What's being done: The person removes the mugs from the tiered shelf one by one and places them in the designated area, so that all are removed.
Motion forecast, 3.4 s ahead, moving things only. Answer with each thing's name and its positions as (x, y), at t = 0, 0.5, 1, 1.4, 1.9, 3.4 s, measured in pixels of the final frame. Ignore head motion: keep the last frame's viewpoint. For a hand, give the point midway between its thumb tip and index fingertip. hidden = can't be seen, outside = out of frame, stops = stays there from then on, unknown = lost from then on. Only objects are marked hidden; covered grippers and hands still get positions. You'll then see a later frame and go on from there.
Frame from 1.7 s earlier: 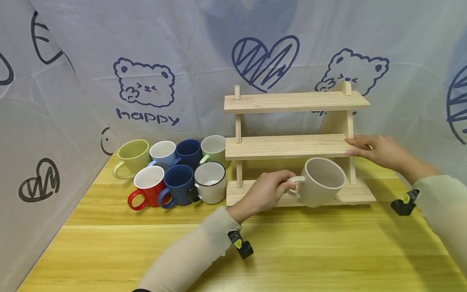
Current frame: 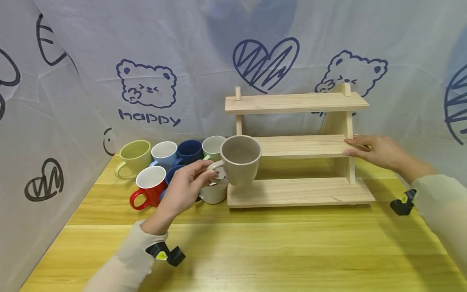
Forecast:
beige ceramic mug: (240, 160) (206, 155) (176, 153) (147, 154) (116, 159) hidden
left hand: (216, 169) (184, 165) (156, 166) (130, 168) (101, 174) unknown

